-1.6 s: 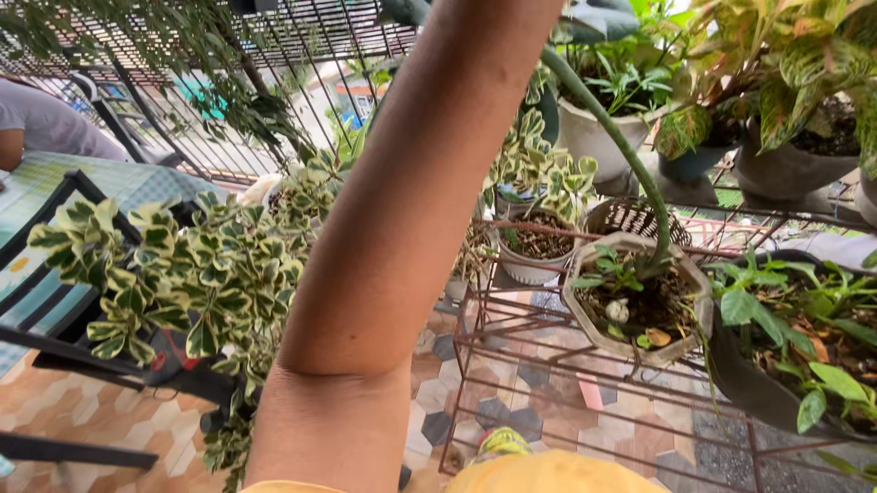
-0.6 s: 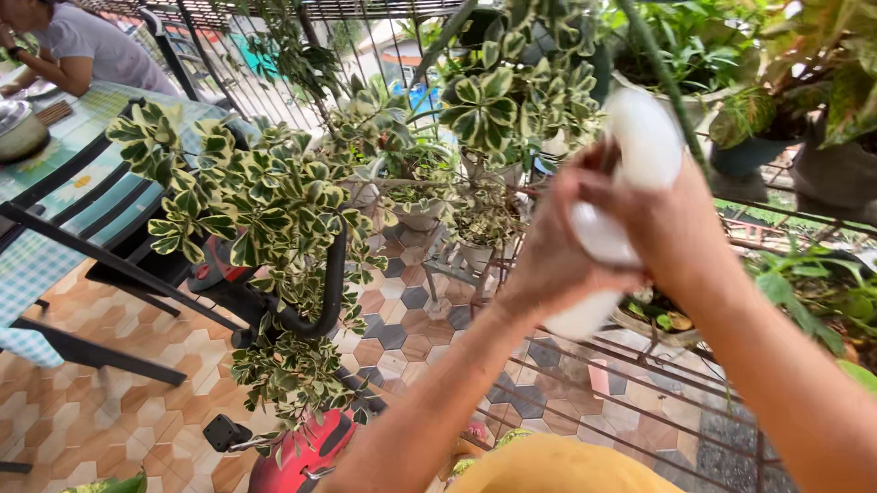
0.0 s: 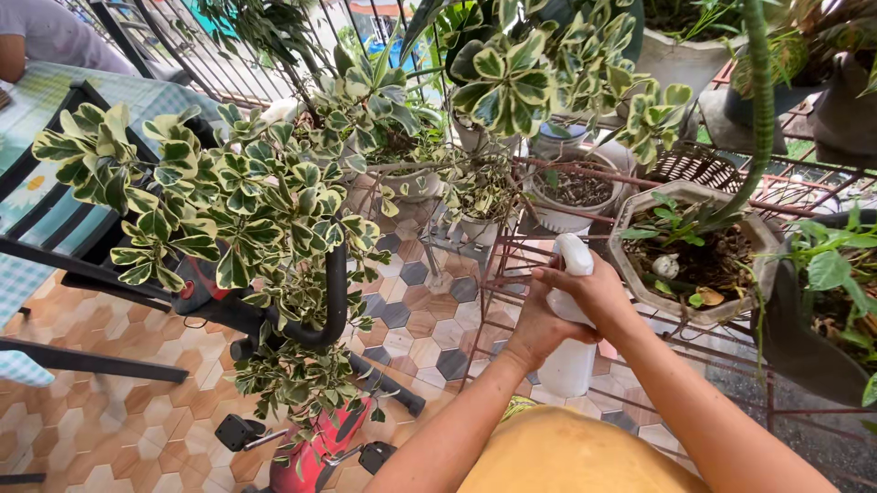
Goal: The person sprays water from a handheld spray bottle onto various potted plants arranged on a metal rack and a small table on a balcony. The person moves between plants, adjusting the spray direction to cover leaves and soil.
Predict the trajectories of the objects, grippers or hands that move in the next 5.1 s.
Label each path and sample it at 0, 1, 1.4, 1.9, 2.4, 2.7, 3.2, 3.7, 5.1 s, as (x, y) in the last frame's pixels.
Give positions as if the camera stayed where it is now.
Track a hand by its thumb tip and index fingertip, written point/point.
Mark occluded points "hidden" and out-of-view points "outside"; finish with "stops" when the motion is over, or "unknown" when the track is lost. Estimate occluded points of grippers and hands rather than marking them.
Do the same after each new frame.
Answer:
white plastic spray bottle: (570, 326) (569, 189) (587, 171) (721, 162) (844, 158) (841, 146) (836, 108) outside outside
left hand: (595, 341)/(571, 264) (590, 233)/(576, 145) (619, 211)/(559, 97) (802, 181)/(718, 55) outside/(858, 65) outside/(824, 72) outside/(864, 23) outside outside
right hand: (539, 274)/(557, 264) (529, 162)/(564, 138) (553, 155)/(580, 97) (726, 141)/(716, 93) (848, 124)/(836, 90) (865, 118)/(836, 90) (857, 68)/(845, 52) outside outside

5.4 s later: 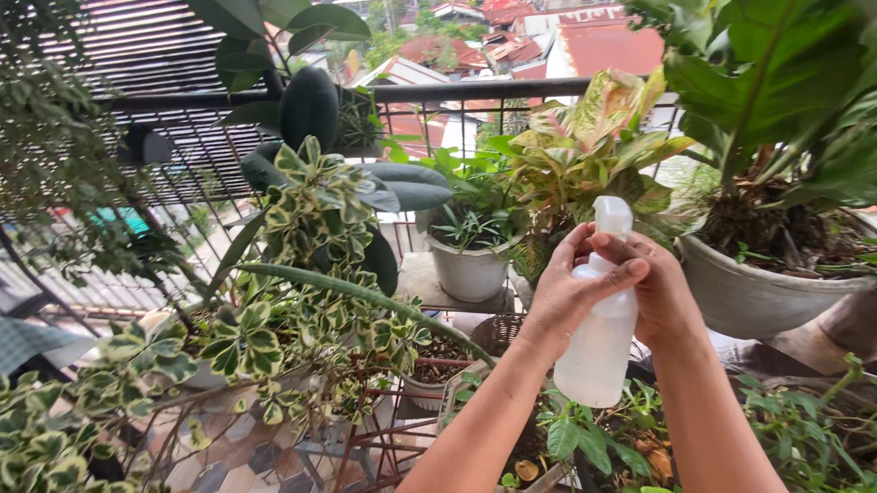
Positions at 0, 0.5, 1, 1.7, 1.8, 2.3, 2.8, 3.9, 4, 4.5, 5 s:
white plastic spray bottle: (600, 308) (586, 317) (561, 374) (652, 425) (682, 426) (768, 465) outside (579, 441) (574, 446) (570, 470) outside
left hand: (633, 269)/(599, 226) (617, 278)/(581, 236) (576, 325)/(541, 286) (705, 412)/(665, 312) (742, 439)/(698, 307) outside/(804, 338) outside/(851, 380) (599, 404)/(568, 349) (589, 412)/(554, 349) (580, 435)/(542, 373) outside/(650, 484)
right hand: (606, 236)/(593, 234) (589, 249)/(575, 249) (544, 303)/(541, 300) (656, 351)/(656, 319) (685, 360)/(693, 316) (767, 402)/(795, 348) (821, 425)/(837, 382) (566, 376)/(560, 352) (553, 386)/(546, 356) (541, 412)/(537, 377) outside/(639, 488)

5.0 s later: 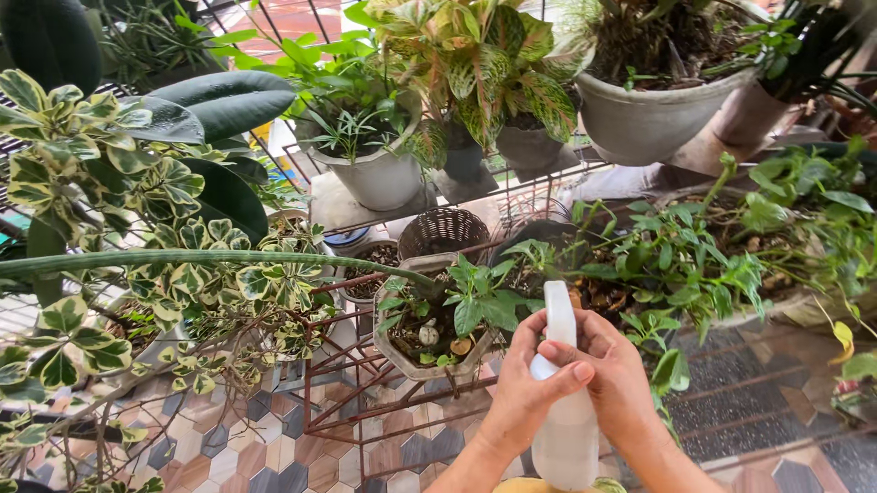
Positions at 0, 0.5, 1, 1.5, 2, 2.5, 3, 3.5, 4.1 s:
white plastic spray bottle: (563, 392) (554, 445) (480, 449) (479, 457) (508, 448) (497, 433) (468, 404) (460, 376) (552, 425)
left hand: (581, 369)/(557, 310) (578, 405)/(566, 368) (472, 404)/(468, 363) (475, 413)/(475, 381) (504, 405)/(494, 361) (494, 395)/(480, 358) (491, 438)/(472, 356) (392, 300)/(430, 273) (499, 279)/(515, 272)
right hand: (550, 347)/(550, 318) (559, 386)/(556, 371) (456, 389)/(454, 373) (453, 403)/(450, 385) (475, 394)/(478, 378) (465, 389)/(472, 374) (438, 362)/(445, 340) (426, 335)/(447, 328) (525, 375)/(551, 366)

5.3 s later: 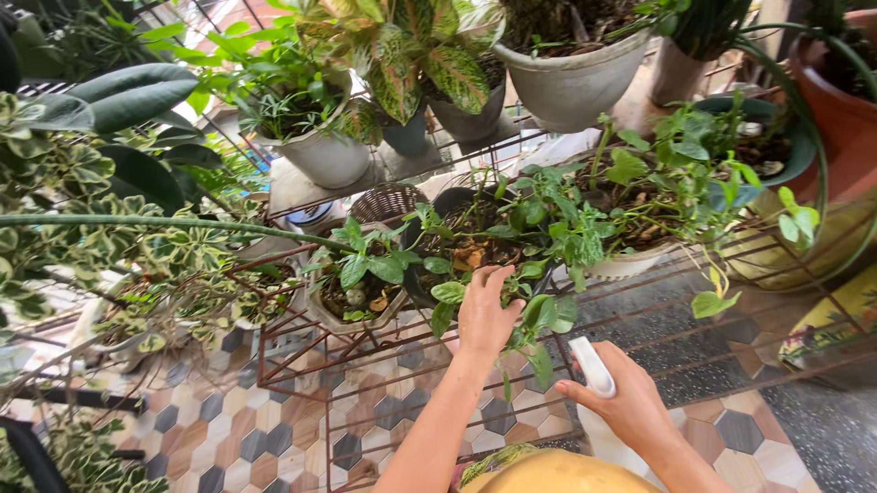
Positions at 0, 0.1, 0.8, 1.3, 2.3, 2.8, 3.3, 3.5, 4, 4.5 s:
white plastic spray bottle: (607, 418) (609, 418) (600, 385) (623, 380) (649, 349) (666, 329) (696, 308) (715, 302) stops
left hand: (523, 304)/(510, 265) (524, 310)/(510, 265) (539, 275)/(530, 247) (580, 236)/(574, 226) (593, 231)/(591, 223) (607, 210)/(601, 199) (654, 185)/(629, 175) (686, 190)/(646, 166) (663, 205)/(651, 173) (697, 184)/(640, 158)
right hand: (558, 386)/(579, 361) (558, 385)/(582, 365) (570, 358)/(588, 334) (600, 345)/(616, 316) (631, 301)/(652, 293) (637, 293)/(655, 286) (668, 261)/(681, 252) (692, 254)/(704, 244) (700, 248)/(712, 235) (703, 243)/(714, 235)

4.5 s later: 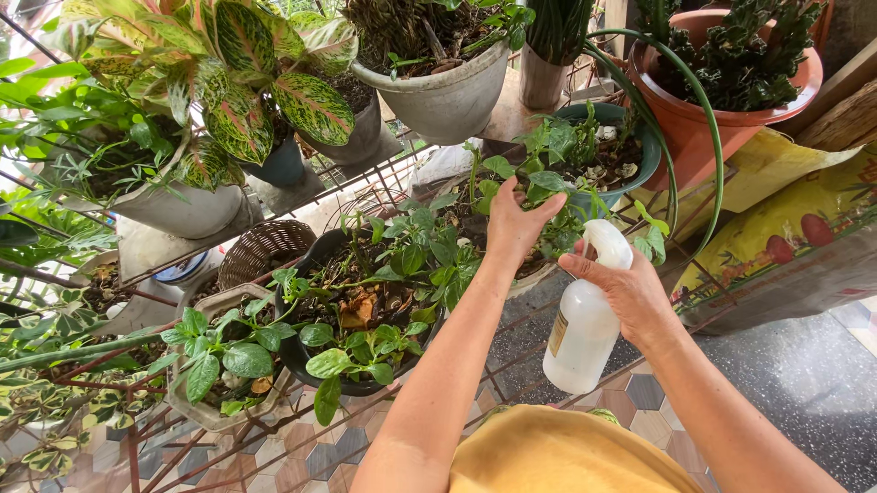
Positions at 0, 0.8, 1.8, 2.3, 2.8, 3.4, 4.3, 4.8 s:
white plastic spray bottle: (586, 311) (596, 324) (622, 291) (629, 240) (654, 205) (656, 195) (650, 198) (658, 200)
left hand: (561, 199)/(511, 177) (523, 249)/(521, 250) (519, 230)/(518, 231) (492, 206)/(491, 205) (494, 187)/(487, 186) (523, 156)/(511, 148) (679, 150)/(625, 147) (694, 169)/(636, 143)
right hand: (566, 262)/(577, 250) (568, 273)/(579, 259) (594, 235)/(607, 229) (607, 191)/(617, 189) (630, 160)/(640, 158) (645, 147)/(654, 144) (630, 161)/(634, 158) (640, 160)/(639, 152)

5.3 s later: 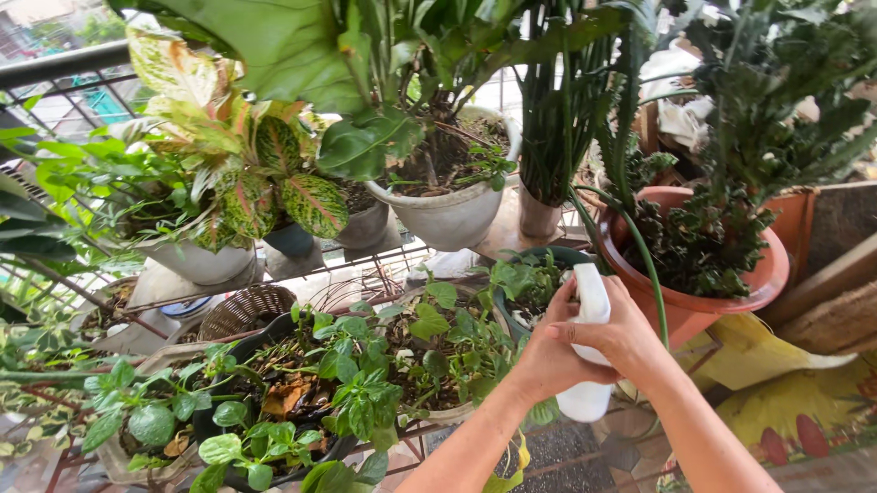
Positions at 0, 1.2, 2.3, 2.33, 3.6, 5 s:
white plastic spray bottle: (586, 348) (509, 218) (507, 222) (506, 223) (536, 147) (539, 186)
left hand: (620, 379)/(576, 272) (532, 218)/(496, 173) (531, 220)/(493, 174) (531, 220)/(492, 172) (573, 164)/(532, 85) (573, 196)/(531, 117)
right hand: (553, 329)/(574, 281) (471, 186)/(481, 173) (470, 188)/(478, 178) (469, 189)/(478, 178) (511, 106)/(527, 81) (501, 145)/(513, 124)

